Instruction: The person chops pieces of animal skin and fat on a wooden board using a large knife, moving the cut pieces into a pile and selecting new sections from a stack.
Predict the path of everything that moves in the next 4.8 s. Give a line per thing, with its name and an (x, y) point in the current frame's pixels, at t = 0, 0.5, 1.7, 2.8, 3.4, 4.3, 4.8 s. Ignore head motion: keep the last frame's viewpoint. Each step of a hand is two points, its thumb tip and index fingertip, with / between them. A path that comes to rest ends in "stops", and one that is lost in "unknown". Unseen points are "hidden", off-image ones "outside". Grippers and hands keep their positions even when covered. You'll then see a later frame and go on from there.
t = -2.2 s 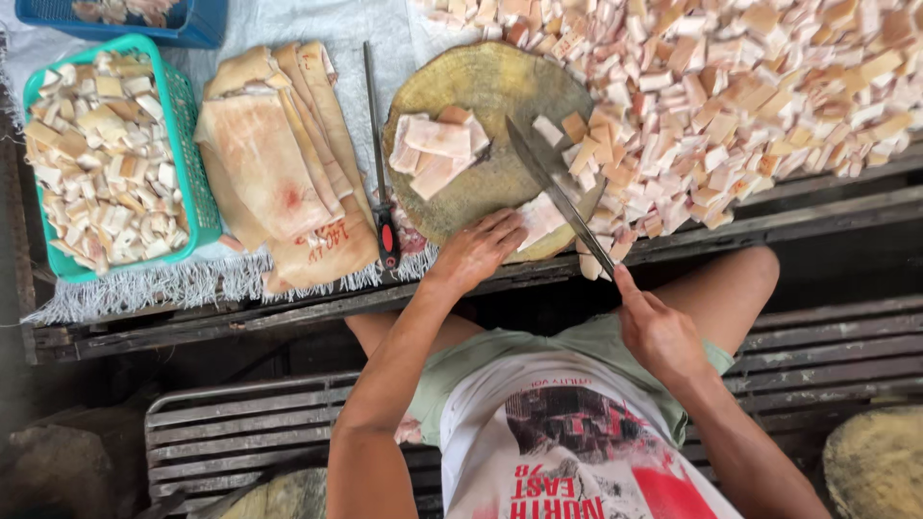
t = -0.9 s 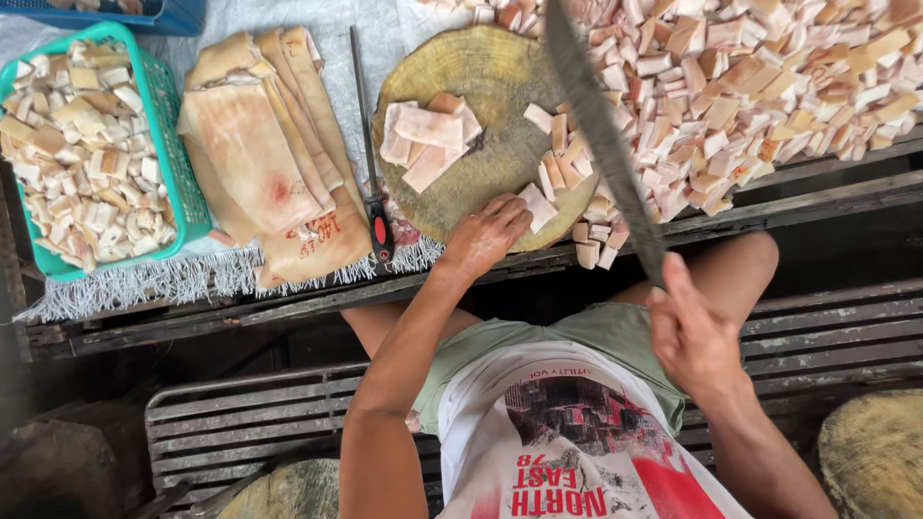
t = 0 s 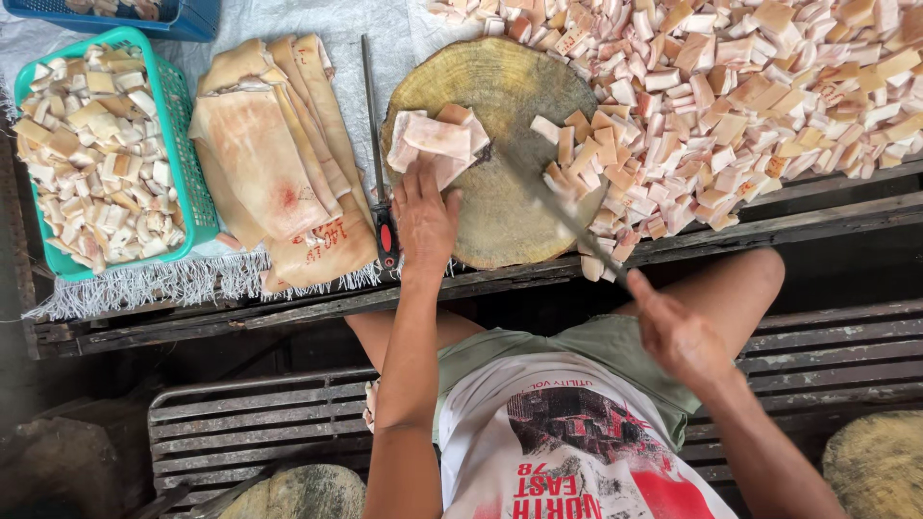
large machete-like knife: (565, 219) (583, 206) (564, 209) (558, 215) (571, 212) (590, 172) (592, 181)
strip of pork skin: (441, 172) (446, 176) (543, 227) (550, 217) hidden hidden hidden
strip of pork skin: (438, 137) (438, 137) (438, 137) (438, 137) (438, 137) (494, 159) (555, 211)
left hand: (456, 196)/(430, 159) (438, 179)/(432, 164) (525, 244)/(522, 213) (543, 242)/(532, 219) (452, 189)/(430, 157) (506, 188)/(504, 145) (550, 233)/(549, 202)
right hand: (645, 314)/(635, 271) (653, 307)/(651, 263) (633, 314)/(627, 273) (629, 321)/(624, 278) (632, 308)/(630, 265) (638, 270)/(639, 229) (635, 284)/(638, 239)

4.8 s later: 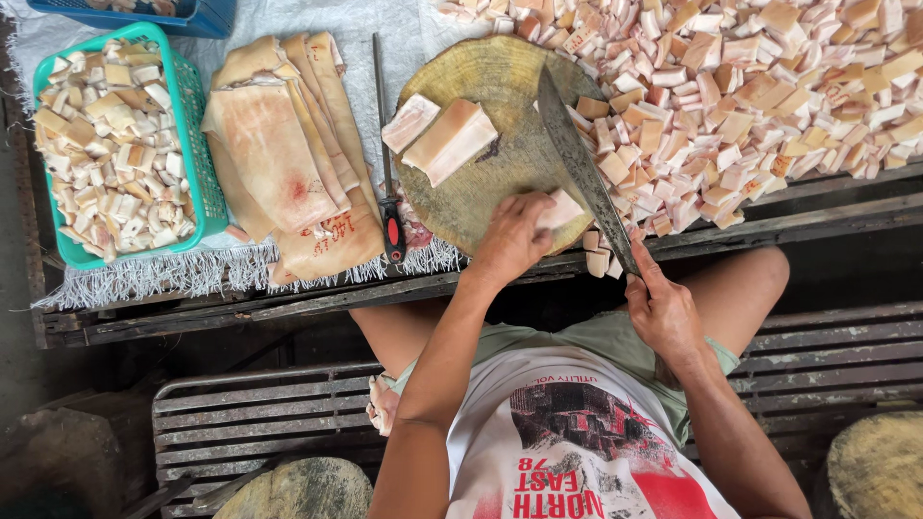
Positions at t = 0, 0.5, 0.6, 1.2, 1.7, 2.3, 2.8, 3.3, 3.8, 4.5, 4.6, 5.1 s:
large machete-like knife: (591, 182) (574, 193) (568, 197) (578, 189) (567, 201) (572, 204) (574, 186) (570, 176) (588, 165) (566, 201) (571, 203) (566, 196)
strip of pork skin: (555, 211) (548, 221) (548, 220) (543, 219) (537, 219) (546, 213) hidden hidden hidden hidden hidden hidden
thick strip of pork skin: (448, 138) (448, 138) (448, 138) (448, 138) (448, 138) (448, 138) (451, 135) (456, 132) (519, 172) (545, 222) stops
left hand: (549, 233)/(549, 203) (526, 254)/(520, 227) (526, 250)/(522, 224) (528, 245)/(526, 222) (527, 240)/(524, 221) (502, 233)/(499, 208) (461, 182)/(430, 150) (439, 159)/(428, 128) (495, 186)/(502, 161) (520, 252)/(515, 216) (519, 249)/(515, 216) (526, 246)/(519, 219)
right hand: (633, 284)/(637, 239) (637, 295)/(636, 259) (637, 304)/(630, 259) (642, 303)/(639, 260) (632, 314)/(630, 273) (629, 316)/(635, 270) (631, 280)/(631, 239) (626, 268)/(624, 225) (635, 274)/(638, 231) (631, 304)/(627, 261) (634, 308)/(630, 263) (630, 302)/(623, 258)

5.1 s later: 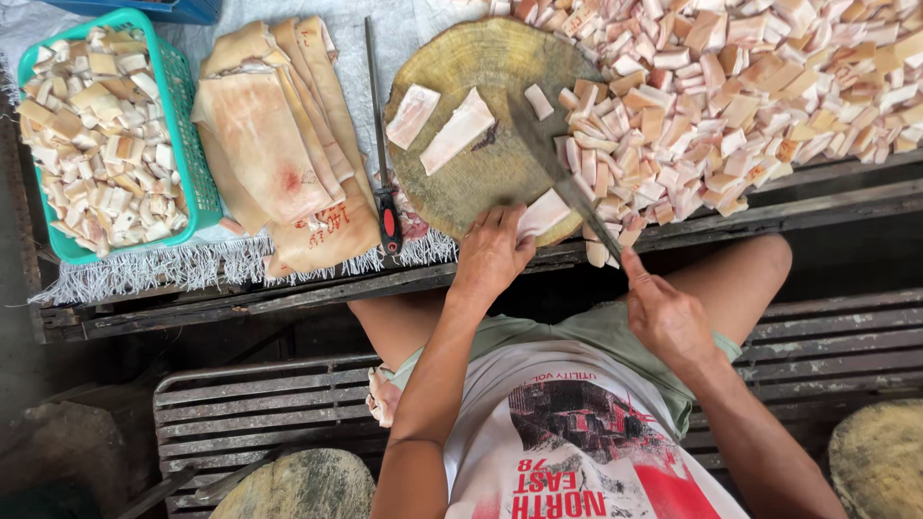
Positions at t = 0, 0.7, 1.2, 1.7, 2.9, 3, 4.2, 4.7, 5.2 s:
large machete-like knife: (568, 187) (611, 148) (607, 160) (565, 199) (565, 201) (554, 208) (580, 171) (568, 184) (560, 198)
tapered strip of pork skin: (457, 131) (457, 131) (457, 131) (465, 127) (529, 217) (526, 227) (526, 220) (534, 218) (535, 214)
left hand: (527, 239)/(520, 211) (533, 232)/(522, 206) (532, 239)/(509, 206) (458, 154)/(428, 122) (508, 252)/(501, 217) (507, 252)/(499, 218) (526, 237)/(513, 206) (528, 235)/(517, 218) (476, 206)/(465, 187)
right hand: (634, 296)/(627, 252) (649, 301)/(670, 263) (651, 313)/(667, 276) (635, 319)/(634, 273) (626, 297)/(621, 260) (625, 304)/(616, 263) (642, 306)/(649, 263) (636, 308)/(639, 265) (625, 314)/(628, 266)

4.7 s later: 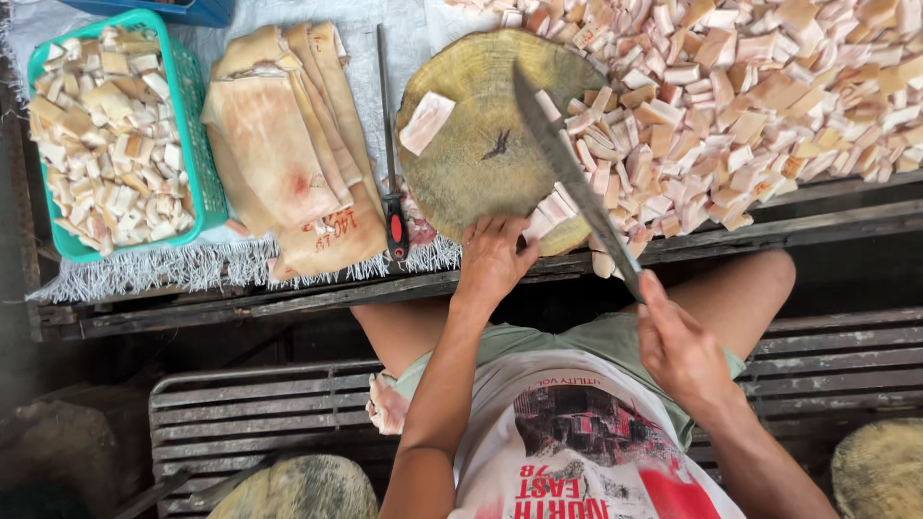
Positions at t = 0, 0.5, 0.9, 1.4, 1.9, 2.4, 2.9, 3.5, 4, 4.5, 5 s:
large machete-like knife: (577, 187) (568, 202) (560, 216) (564, 182) (627, 136) (646, 149) (617, 160) (541, 232) (636, 114) (544, 117) (339, 159)
short strip of pork skin: (425, 123) (425, 123) (432, 116) (528, 216) (528, 211) (523, 216) (518, 222) (513, 228) hidden hidden hidden
large sheet of pork skin: (275, 148) (275, 148) (275, 148) (275, 148) (275, 148) (275, 148) (275, 148) (275, 148) (275, 148) (275, 148) (238, 143)
left hand: (536, 238)/(524, 221) (484, 208)/(473, 189) (437, 147)/(417, 120) (515, 244)/(513, 217) (508, 246)/(509, 224) (513, 249)/(510, 230) (514, 249)/(507, 239) (498, 236)/(490, 231) (586, 183)/(574, 139) (516, 166)/(508, 132) (327, 195)/(267, 162)
right hand: (643, 312)/(647, 269) (631, 318)/(635, 270) (630, 311)/(623, 267) (629, 277)/(623, 233) (653, 291)/(667, 258) (663, 300)/(684, 267) (656, 314)/(668, 278) (629, 332)/(618, 291) (694, 219)/(691, 176) (593, 219)/(591, 173) (412, 228)/(396, 189)

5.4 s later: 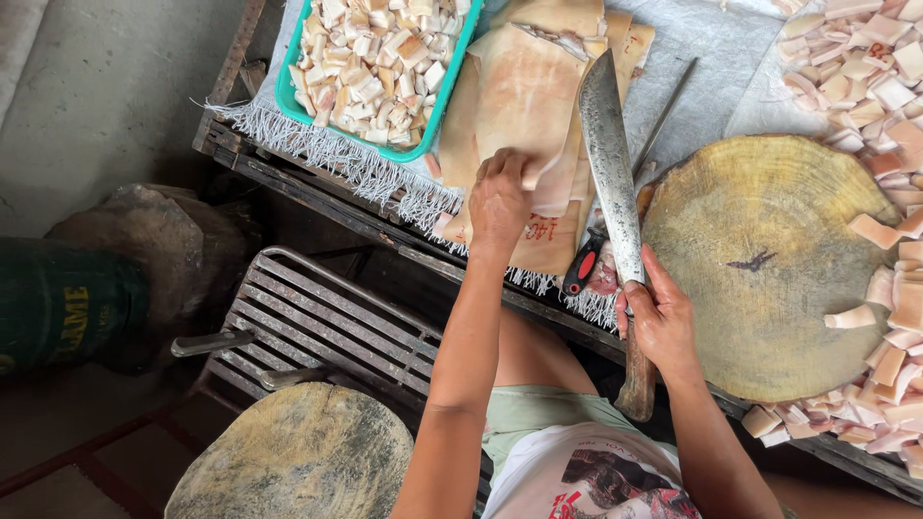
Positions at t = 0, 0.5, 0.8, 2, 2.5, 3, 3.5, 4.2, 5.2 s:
large machete-like knife: (614, 187) (716, 234) (911, 318) outside (826, 367) outside (772, 367) (805, 347) (766, 367)
large sheet of pork skin: (525, 110) (564, 109) (810, 217) (786, 316) (760, 315) (754, 327) (669, 338) (777, 324) (686, 311)
left hand: (523, 182)/(526, 156) (590, 173)/(589, 146) (798, 245)/(805, 211) (726, 316)/(717, 282) (694, 324)/(683, 280) (690, 343)/(684, 305) (681, 343)/(684, 306) (709, 325)/(687, 274) (687, 334)/(661, 271)
right hand: (629, 287)/(643, 245) (709, 341)/(733, 296) (831, 440)/(897, 404) outside (819, 514)/(858, 483) outside (798, 496)/(818, 456) (799, 497)/(834, 462) (778, 510)/(804, 470)

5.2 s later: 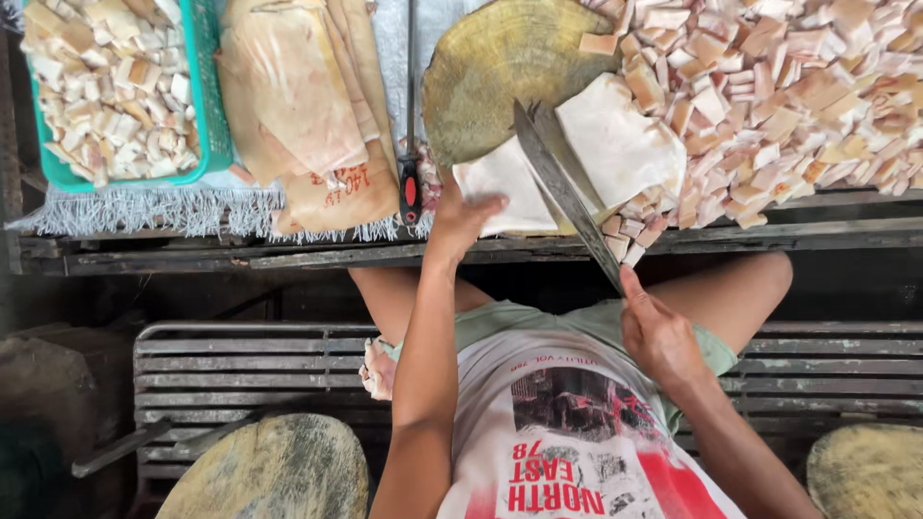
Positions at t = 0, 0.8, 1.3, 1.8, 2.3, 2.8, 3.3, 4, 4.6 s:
large machete-like knife: (568, 199) (549, 182) (581, 158) (540, 175) (542, 157) (545, 138) (529, 169) (543, 175) (527, 151)
large sheet of pork skin: (505, 187) (503, 208) (515, 170) (517, 190) (522, 186) (518, 194) (517, 195) (525, 184) (540, 182)
left hand: (503, 205)/(461, 162) (507, 223)/(492, 188) (513, 172)/(490, 135) (507, 196)/(467, 162) (512, 211)/(468, 179) (510, 205)/(481, 174) (507, 210)/(483, 185) (537, 212)/(493, 164) (545, 199)/(531, 168)
right hand: (627, 310)/(626, 267) (611, 290)/(607, 245) (631, 274)/(633, 227) (597, 280)/(592, 232) (609, 277)/(601, 237) (594, 245)/(595, 200) (594, 275)/(592, 226) (595, 271)/(595, 223) (580, 251)/(577, 200)

